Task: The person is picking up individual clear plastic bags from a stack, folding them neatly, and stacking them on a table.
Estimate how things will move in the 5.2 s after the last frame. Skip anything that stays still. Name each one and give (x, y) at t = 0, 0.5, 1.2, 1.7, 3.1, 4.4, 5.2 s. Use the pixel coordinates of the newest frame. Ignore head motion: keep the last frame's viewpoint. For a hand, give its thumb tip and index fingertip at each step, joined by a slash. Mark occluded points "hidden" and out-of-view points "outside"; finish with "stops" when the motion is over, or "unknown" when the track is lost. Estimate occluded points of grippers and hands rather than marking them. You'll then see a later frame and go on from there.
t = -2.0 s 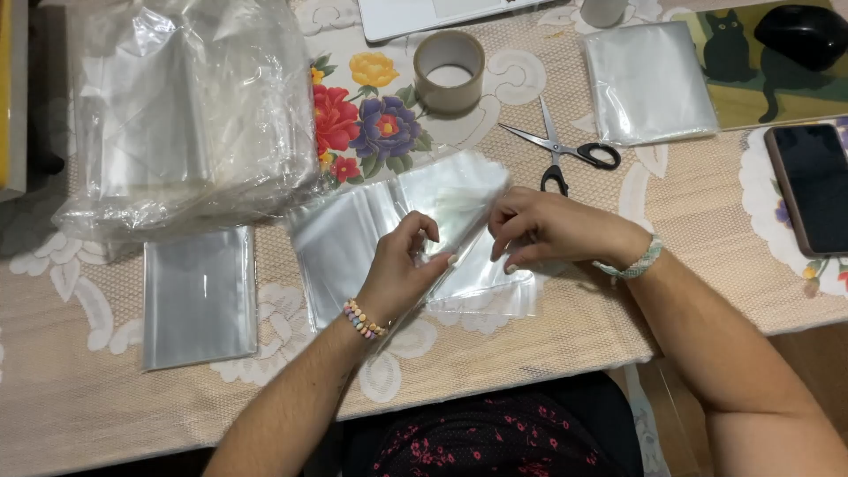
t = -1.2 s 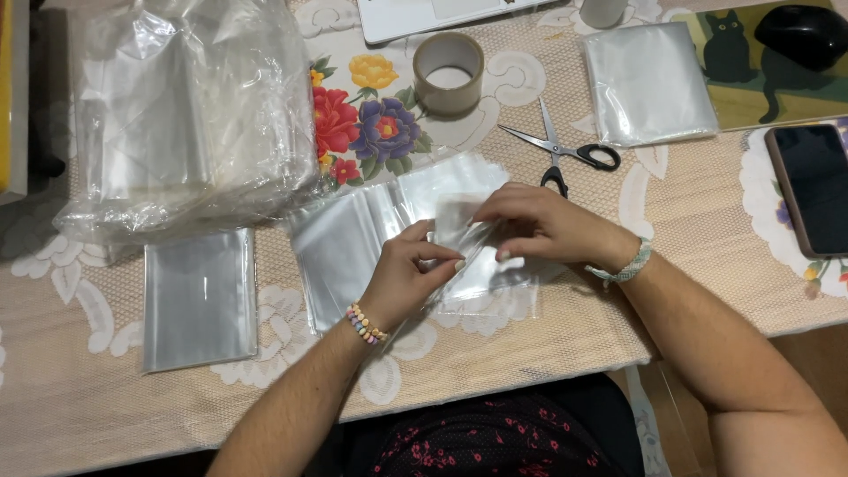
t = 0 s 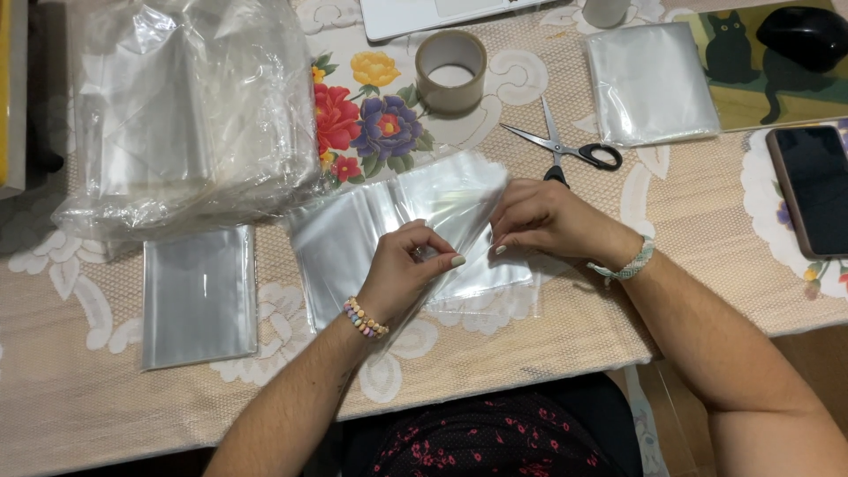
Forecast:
left hand: (464, 259)/(454, 253) (450, 254)/(439, 236) (467, 271)/(463, 254) (444, 244)/(434, 232) (455, 251)/(456, 243) (462, 255)/(459, 248) (469, 268)/(470, 249)
right hand: (490, 245)/(491, 244) (485, 220)/(485, 200) (487, 242)/(487, 236) (506, 270)/(491, 247) (499, 270)/(489, 257) (499, 249)/(487, 229) (483, 238)/(477, 235)

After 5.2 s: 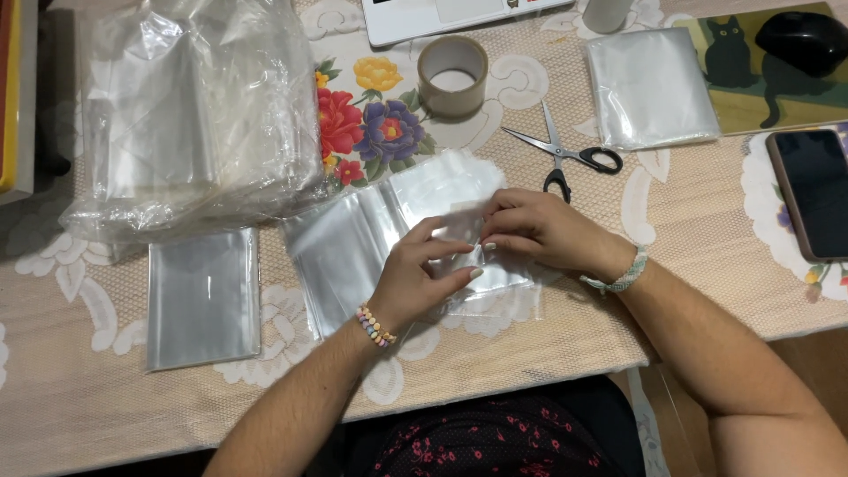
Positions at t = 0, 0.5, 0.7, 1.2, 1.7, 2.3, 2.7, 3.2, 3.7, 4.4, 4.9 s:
left hand: (471, 270)/(472, 251) (463, 262)/(467, 252) (460, 258)/(460, 249) (450, 256)/(472, 250) (463, 264)/(468, 247) (463, 258)/(455, 258) (446, 254)/(461, 221) (451, 254)/(475, 227) (461, 253)/(468, 241) (460, 250)/(462, 243) (462, 251)/(463, 245)
right hand: (484, 240)/(478, 238) (502, 227)/(500, 222) (517, 264)/(500, 240) (494, 246)/(489, 239) (486, 235)/(479, 233) (509, 262)/(494, 248) (491, 247)/(480, 242) (488, 240)/(477, 217) (485, 245)/(481, 242) (487, 241)/(481, 231) (489, 234)/(483, 236)

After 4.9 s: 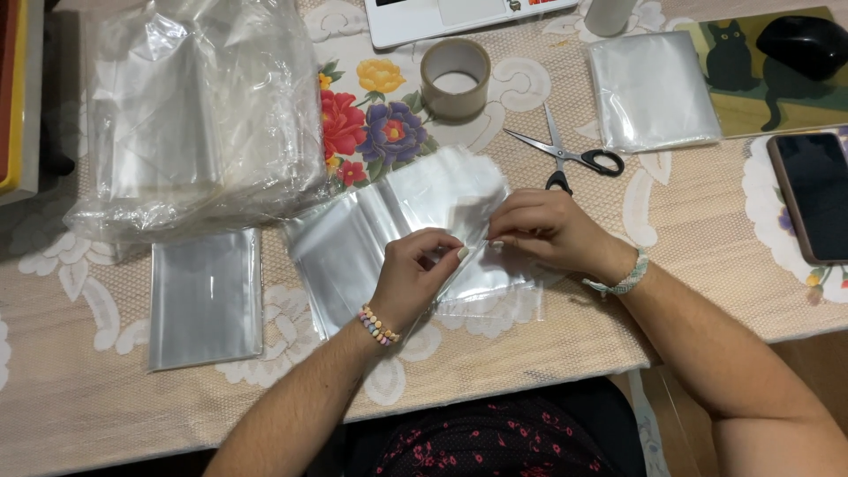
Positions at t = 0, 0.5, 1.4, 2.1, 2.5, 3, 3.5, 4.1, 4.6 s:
left hand: (464, 252)/(464, 246) (454, 250)/(448, 240) (474, 274)/(473, 251) (461, 255)/(462, 251) (455, 253)/(463, 245) (481, 276)/(474, 249) (466, 260)/(466, 254) (453, 249)/(481, 237) (452, 258)/(469, 252)
right hand: (490, 235)/(485, 237) (520, 269)/(502, 240) (488, 229)/(483, 231) (514, 254)/(503, 229) (509, 273)/(499, 253) (491, 241)/(484, 237) (506, 239)/(500, 225) (494, 247)/(493, 244) (490, 232)/(488, 235)

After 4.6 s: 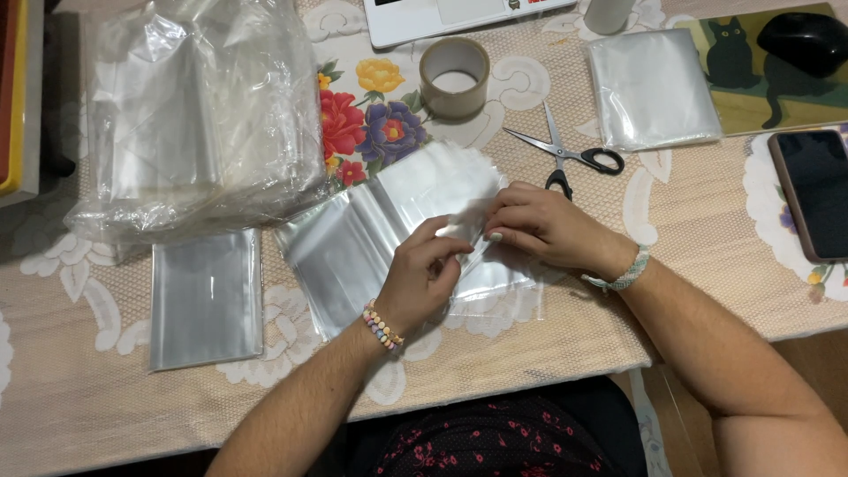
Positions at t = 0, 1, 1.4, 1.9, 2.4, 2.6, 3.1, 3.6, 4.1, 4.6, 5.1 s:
left hand: (452, 258)/(469, 252) (454, 256)/(467, 256) (455, 254)/(474, 246) (471, 260)/(474, 249) (468, 254)/(467, 249) (458, 254)/(451, 233) (450, 255)/(469, 261) (473, 260)/(474, 257) (455, 255)/(468, 260) (481, 279)/(466, 253) (456, 265)/(477, 274)
right hand: (489, 232)/(487, 235) (504, 263)/(500, 246) (495, 256)/(494, 253) (486, 232)/(496, 237) (510, 273)/(495, 248) (499, 271)/(493, 262) (489, 245)/(492, 248) (484, 235)/(489, 241) (505, 268)/(494, 255) (490, 249)/(486, 246) (509, 273)/(490, 252)

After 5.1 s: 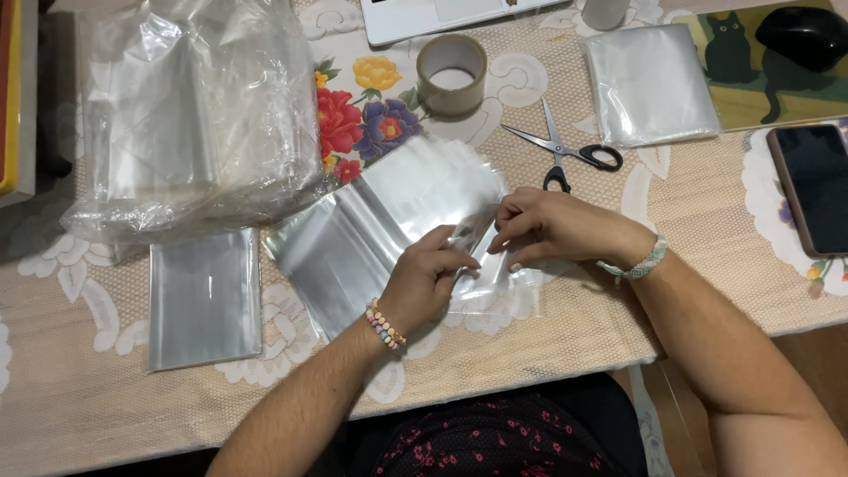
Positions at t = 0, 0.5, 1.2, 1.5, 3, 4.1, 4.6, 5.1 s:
bunch of large clear plastic bags: (391, 229) (390, 230) (389, 230) (388, 231) (391, 234) (419, 209) (422, 199) (427, 201)
left hand: (454, 264)/(475, 272) (483, 276)/(478, 257) (473, 265)/(469, 259) (470, 266)/(466, 259) (465, 273)/(481, 230) (445, 265)/(446, 236) (433, 258)/(438, 227) (435, 257)/(444, 227)
right hand: (508, 271)/(488, 250) (493, 253)/(485, 249) (488, 248)/(481, 218) (492, 257)/(485, 225) (490, 235)/(487, 231) (506, 232)/(496, 199) (529, 232)/(484, 203) (553, 194)/(530, 162)

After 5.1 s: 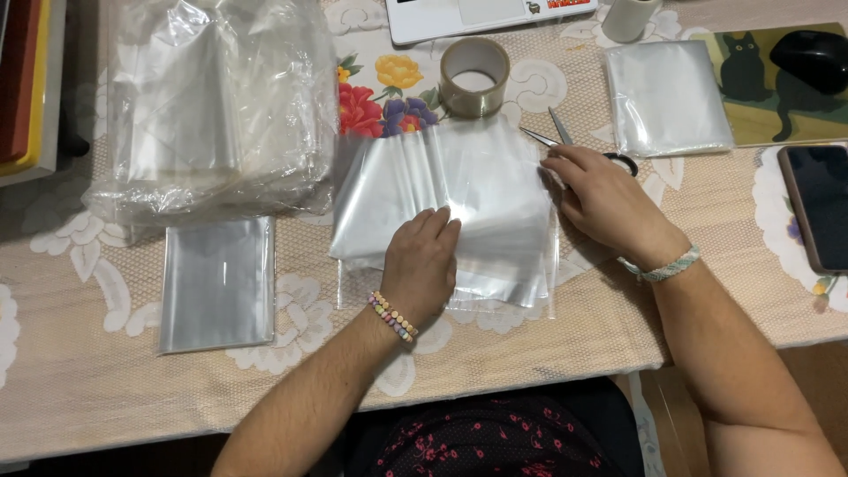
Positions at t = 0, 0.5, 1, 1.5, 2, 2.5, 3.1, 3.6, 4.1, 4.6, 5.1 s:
bunch of large clear plastic bags: (441, 199) (443, 192) (442, 214) (442, 235) (443, 213) (440, 209) (437, 188) (450, 157) (457, 54) (448, 22) (460, 56)
black-handled scissors: (567, 143) (562, 153) (574, 159) (593, 170) (631, 191) stops
roll of brown packing tape: (473, 78) (473, 78) (473, 78) (483, 72) (579, 65) (579, 65) (579, 65) (579, 65) hidden hidden hidden
left hand: (446, 254)/(456, 225) (442, 242)/(450, 220) (445, 262)/(446, 261) (455, 282)/(462, 261) (433, 278)/(443, 267) (435, 267)/(437, 256) (438, 250)/(444, 214) (363, 191)/(342, 143) (381, 115)/(355, 108) (361, 48)/(350, 21) (276, 19)/(345, 21)
right hand: (566, 198)/(544, 165) (563, 181)/(564, 146) (594, 169)/(574, 150) (466, 109)/(480, 96) (612, 261)/(513, 188) (546, 246)/(509, 204) (507, 193)/(487, 184) (528, 117)/(513, 128) (531, 63)/(538, 71) (526, 29)/(544, 58) (535, 62)/(551, 67)

